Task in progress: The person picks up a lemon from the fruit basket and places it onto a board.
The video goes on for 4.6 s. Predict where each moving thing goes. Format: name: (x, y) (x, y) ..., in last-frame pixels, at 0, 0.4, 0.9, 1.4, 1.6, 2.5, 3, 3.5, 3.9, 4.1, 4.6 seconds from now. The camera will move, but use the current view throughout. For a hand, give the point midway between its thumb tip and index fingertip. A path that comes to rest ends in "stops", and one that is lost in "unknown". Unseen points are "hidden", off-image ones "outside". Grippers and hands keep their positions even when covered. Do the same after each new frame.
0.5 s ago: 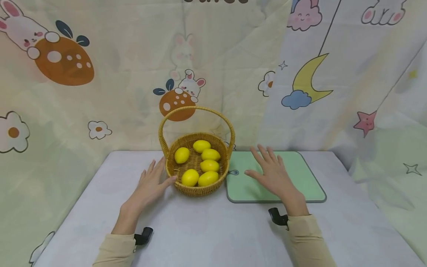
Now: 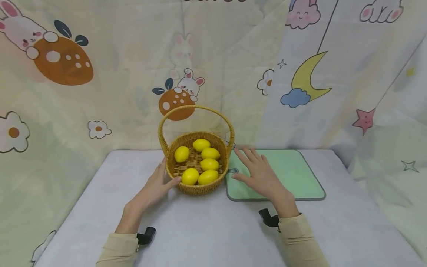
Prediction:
yellow lemon: (209, 165) (209, 165) (209, 165) (209, 165) (204, 165) (204, 162) (209, 158) (225, 150) (234, 149) (238, 149) (242, 150)
right hand: (235, 163) (221, 167) (209, 167) (205, 165) (204, 165) (203, 163) (207, 159) (222, 152) (232, 150) (235, 150) (240, 150)

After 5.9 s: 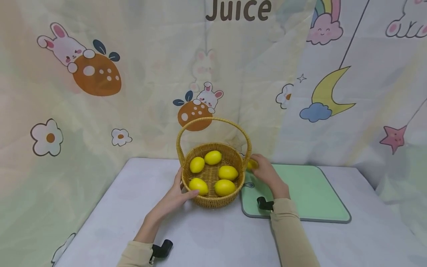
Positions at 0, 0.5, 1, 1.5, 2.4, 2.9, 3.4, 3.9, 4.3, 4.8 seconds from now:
yellow lemon: (225, 188) (225, 188) (225, 188) (225, 188) (225, 188) (221, 186) (222, 184) (222, 179) (230, 173) (249, 166)
right hand: (252, 163) (255, 158) (263, 152) (256, 153) (224, 177) (220, 186) (220, 186) (223, 181) (230, 174) (248, 167)

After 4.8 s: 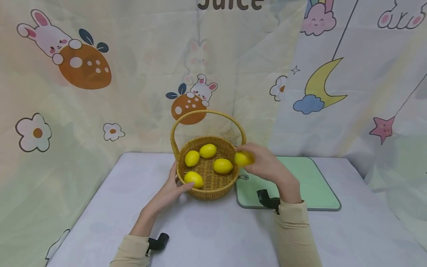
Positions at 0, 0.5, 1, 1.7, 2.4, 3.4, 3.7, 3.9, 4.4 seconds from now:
right hand: (243, 160) (253, 162) (248, 164) (251, 160) (251, 153) (219, 167) (220, 168) (220, 168) (219, 172)

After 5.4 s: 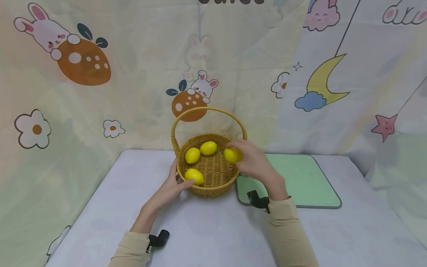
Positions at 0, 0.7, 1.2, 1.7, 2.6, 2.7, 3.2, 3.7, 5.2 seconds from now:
yellow lemon: (233, 155) (244, 159) (249, 169) (248, 175) stops
right hand: (234, 156) (245, 160) (250, 169) (247, 175) (252, 169) (253, 168) (234, 159) (210, 170) (199, 179)

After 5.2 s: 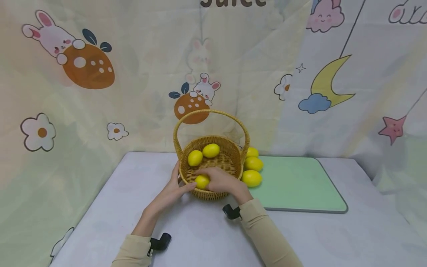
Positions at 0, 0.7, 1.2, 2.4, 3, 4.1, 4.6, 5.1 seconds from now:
yellow lemon: (203, 182) (213, 177) (226, 165) (272, 153) (273, 159) (269, 162) stops
right hand: (201, 182) (214, 176) (228, 167) (275, 154) (276, 158) (271, 159) (268, 151) (258, 153)

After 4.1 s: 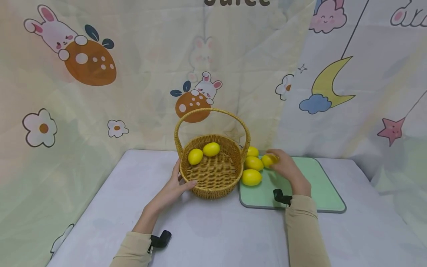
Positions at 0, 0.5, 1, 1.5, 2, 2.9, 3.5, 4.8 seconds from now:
yellow lemon: (195, 156) (195, 156) (195, 156) (195, 156) (195, 156) (195, 156) (194, 157) (200, 171)
right hand: (271, 159) (269, 151) (259, 152) (240, 158) (224, 163) (202, 164) (195, 160) (201, 169)

